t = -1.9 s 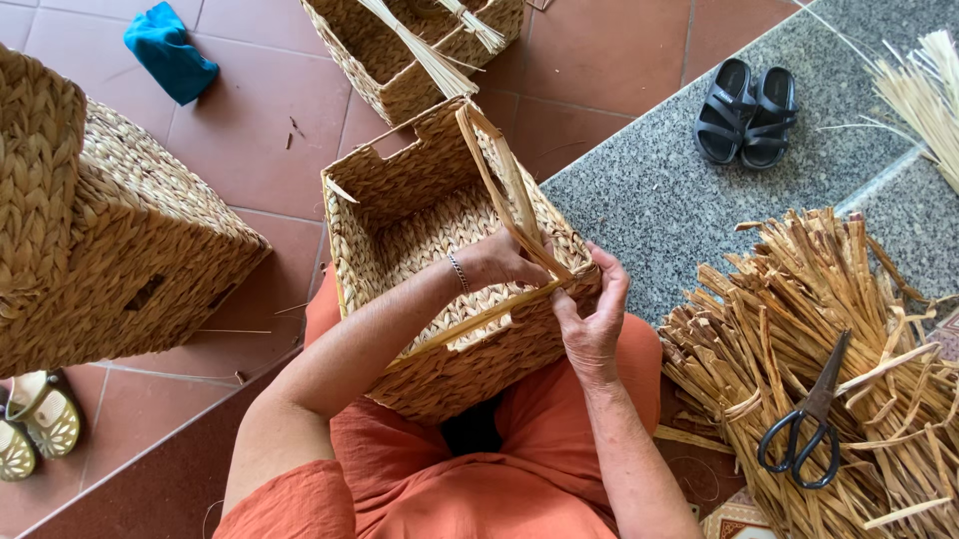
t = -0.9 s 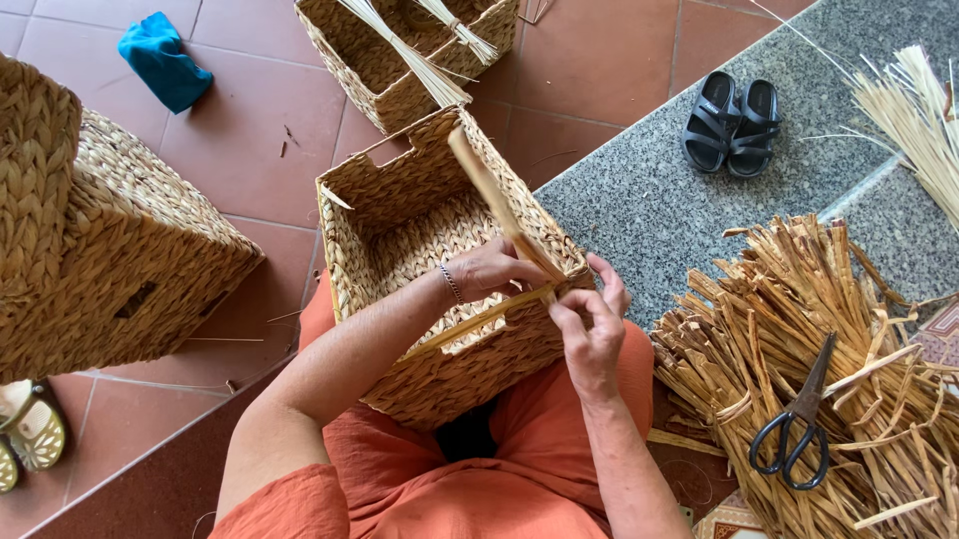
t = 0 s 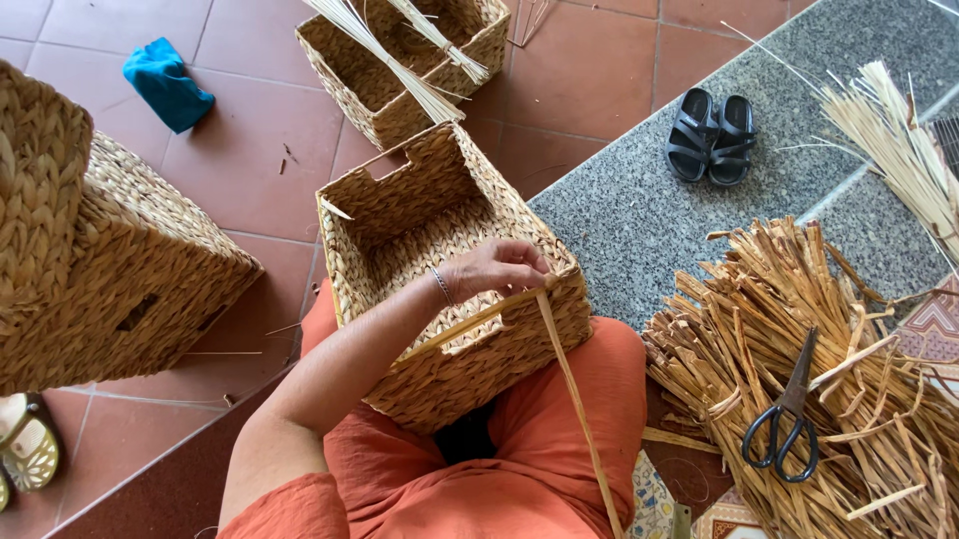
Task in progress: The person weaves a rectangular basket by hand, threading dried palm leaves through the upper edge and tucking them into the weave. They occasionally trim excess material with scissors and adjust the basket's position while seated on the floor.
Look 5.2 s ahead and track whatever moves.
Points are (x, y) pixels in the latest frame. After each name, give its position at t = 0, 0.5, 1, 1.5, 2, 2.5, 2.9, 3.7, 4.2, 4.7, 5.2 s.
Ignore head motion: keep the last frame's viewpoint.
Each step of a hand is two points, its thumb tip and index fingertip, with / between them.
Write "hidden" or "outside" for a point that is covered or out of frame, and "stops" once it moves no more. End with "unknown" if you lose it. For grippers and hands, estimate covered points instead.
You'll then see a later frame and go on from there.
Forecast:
rectangular woven basket: (447, 274) (453, 262) (448, 256) (448, 261) (443, 258) (448, 253) stops
dried palm leaf strip: (578, 404) (577, 397) (531, 339) (512, 368) (516, 249) (442, 200) (437, 204) (466, 207) (470, 182) (472, 195) (527, 293)
left hand: (537, 281)/(538, 279) (536, 287)/(533, 276) (529, 285)/(521, 277) (525, 286)/(521, 276) (493, 208)/(497, 215) (369, 124)/(368, 121) (353, 130)/(355, 108) (506, 264)/(506, 259) (523, 283)/(519, 266) (521, 278)/(520, 276) (523, 284)/(527, 277)
right hand: outside/(642, 534) (575, 357)/(553, 355) (521, 354)/(527, 375) (509, 372)/(525, 387) (551, 268)/(549, 255) (533, 285)/(554, 246) (527, 296)/(566, 240) (531, 296)/(569, 241) (527, 295)/(573, 243) (525, 293)/(545, 284) (554, 377)/(564, 388)

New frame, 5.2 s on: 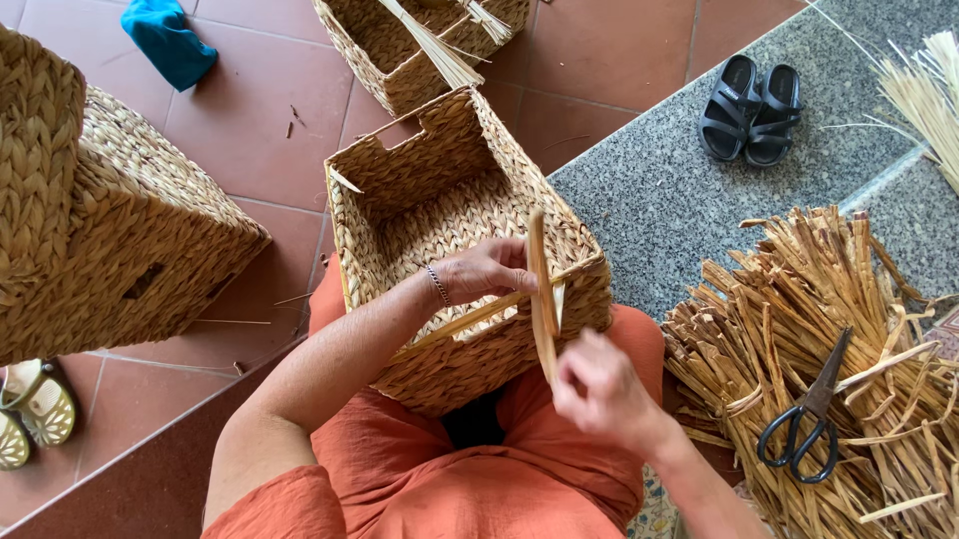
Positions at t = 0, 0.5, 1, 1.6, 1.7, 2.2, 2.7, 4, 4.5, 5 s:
dried palm leaf strip: (541, 292) (578, 406) (567, 380) (537, 359) (534, 357) (504, 282) (452, 196) (471, 200) (468, 203) (490, 191)
left hand: (537, 282)/(541, 274) (531, 291)/(528, 283) (526, 295)/(514, 292) (518, 311)/(523, 285) (521, 311)/(522, 287) (511, 239)/(517, 247) (359, 104)/(362, 109) (495, 224)/(499, 233) (526, 276)/(527, 261) (532, 268)/(532, 262)
right hand: (566, 381)/(576, 393) outside (547, 344)/(546, 367) (538, 377)/(538, 406) (534, 388)/(533, 412) (546, 283)/(577, 234) (543, 291)/(594, 233) (524, 303)/(537, 285) (534, 306)/(537, 285) (535, 306)/(548, 289)

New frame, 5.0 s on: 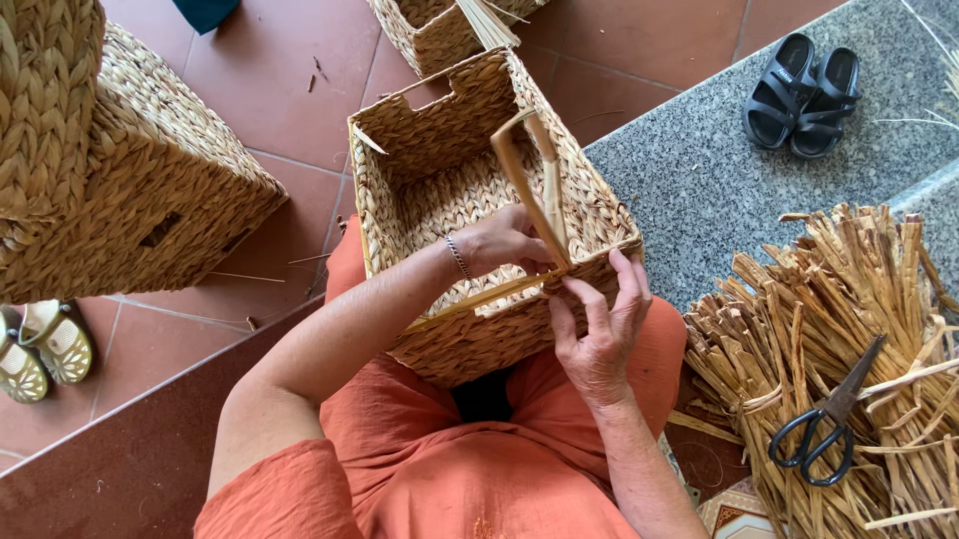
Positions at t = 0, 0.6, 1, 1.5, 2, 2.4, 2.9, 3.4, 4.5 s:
dried palm leaf strip: (517, 172) (543, 182) (552, 226) (587, 393) (587, 397) (550, 315) (519, 349) (467, 241) (550, 305)
left hand: (554, 257)/(555, 251) (561, 254)/(560, 259) (547, 218)/(544, 226) (558, 268)/(559, 261) (546, 277)/(550, 261) (531, 290)/(561, 249) (542, 340)/(551, 306) (449, 295)/(437, 278) (504, 278)/(484, 290)
right hand: (554, 299)/(570, 283) (569, 276)/(573, 286) (585, 348)/(585, 351) (641, 527)/(639, 520) (584, 339)/(570, 329) (539, 337)/(542, 350) (497, 390)/(519, 392) (514, 299)/(511, 269) (540, 372)/(552, 376)

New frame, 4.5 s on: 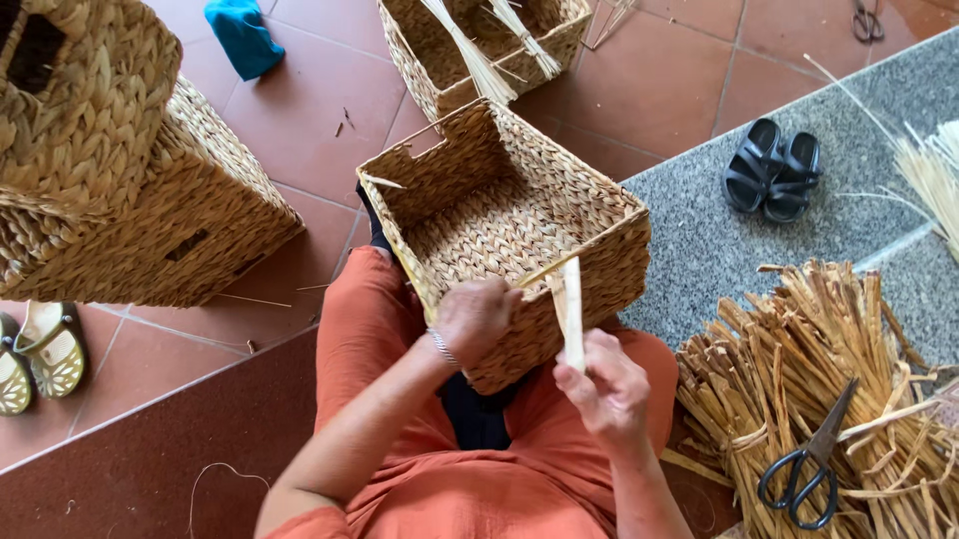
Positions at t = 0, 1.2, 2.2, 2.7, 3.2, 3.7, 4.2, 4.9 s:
rectangular woven basket: (503, 240) (517, 218) (533, 211) (536, 219) (531, 219) (531, 220) (536, 213) (523, 217)
dried palm leaf strip: (571, 311) (520, 256) (580, 300) (585, 329) (497, 309) (552, 224) (583, 321) (493, 256)
left hand: (519, 295)/(499, 305) (508, 218)/(526, 219) (558, 296)/(567, 280) (566, 295)/(567, 288) (545, 264)/(534, 269) (528, 282)/(492, 275) (553, 305)/(554, 292) (540, 287)/(510, 294)
right hand: (560, 371)/(570, 378) (571, 300)/(582, 266) (605, 299)/(592, 302) (586, 328)/(593, 355) (556, 388)/(524, 410) (577, 306)/(572, 308) (540, 363)/(564, 380) (570, 308)/(568, 287)

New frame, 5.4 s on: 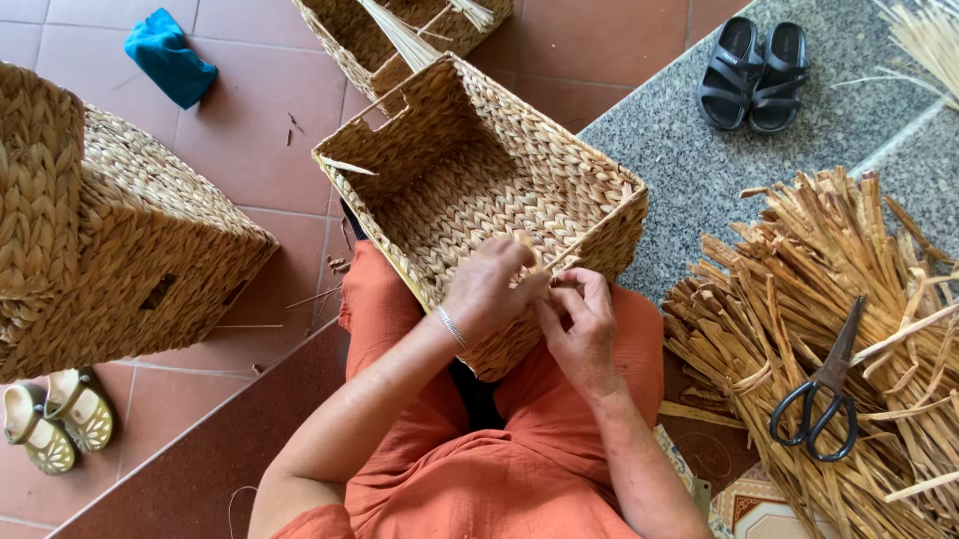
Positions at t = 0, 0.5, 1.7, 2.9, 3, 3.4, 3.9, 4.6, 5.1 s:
dried palm leaf strip: (527, 258) (548, 312) (548, 191) (537, 325) (532, 326) (474, 265) (447, 228) (497, 261) (516, 256)
left hand: (542, 279)/(524, 270) (551, 279)/(527, 286) (552, 270)/(523, 218) (520, 309)/(516, 300) (519, 310)/(523, 279) (452, 252)/(457, 238) (438, 234)/(420, 184) (507, 287)/(510, 265) (516, 296)/(515, 275)
right hand: (537, 304)/(547, 296) (524, 361)/(543, 360) (543, 293)/(538, 256) (527, 345)/(547, 372) (518, 356)/(539, 381) (543, 300)/(550, 292) (525, 301)/(549, 289) (524, 303)/(549, 296) (523, 305)/(545, 304)

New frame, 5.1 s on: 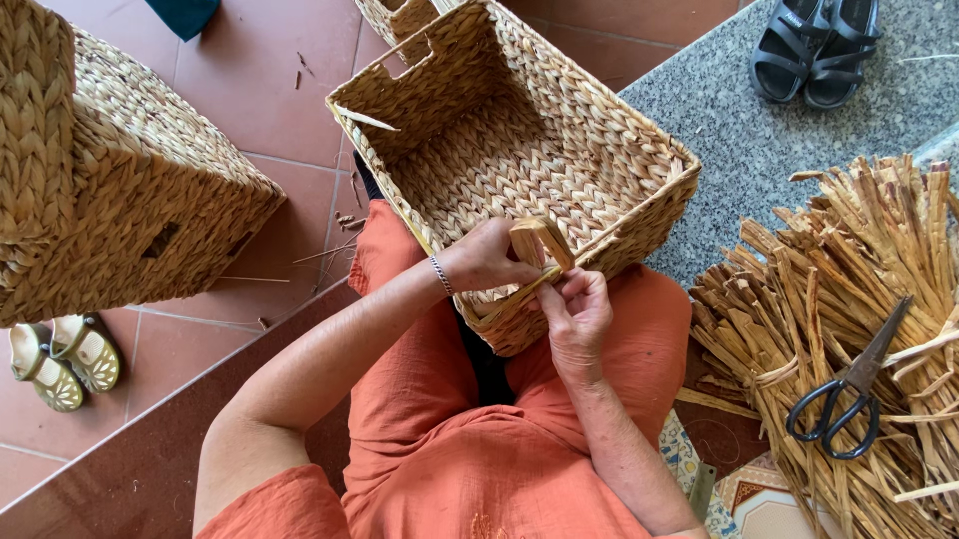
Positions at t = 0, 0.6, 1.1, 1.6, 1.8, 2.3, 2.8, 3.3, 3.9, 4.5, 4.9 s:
dried palm leaf strip: (539, 235) (533, 240) (558, 347) (550, 337) (542, 314) (534, 327) (472, 209) (482, 223) (519, 245) (525, 248) (516, 266)
left hand: (536, 277)/(537, 254) (542, 276)/(547, 256) (526, 300)/(514, 289) (531, 293)/(525, 274) (528, 293)/(514, 293) (530, 316)/(539, 286) (473, 196)/(457, 163) (460, 208)/(453, 185) (527, 271)/(530, 263) (534, 275)/(536, 263) (525, 289)/(535, 249)
right hand: (543, 288)/(566, 289) (541, 292)/(556, 286) (593, 404)/(596, 412) (546, 326)/(541, 319) (537, 336)/(542, 354) (528, 359)/(534, 378) (551, 294)/(567, 277) (533, 311)/(546, 286) (530, 313)/(540, 290) (540, 300)/(551, 287) (543, 298)/(551, 301)

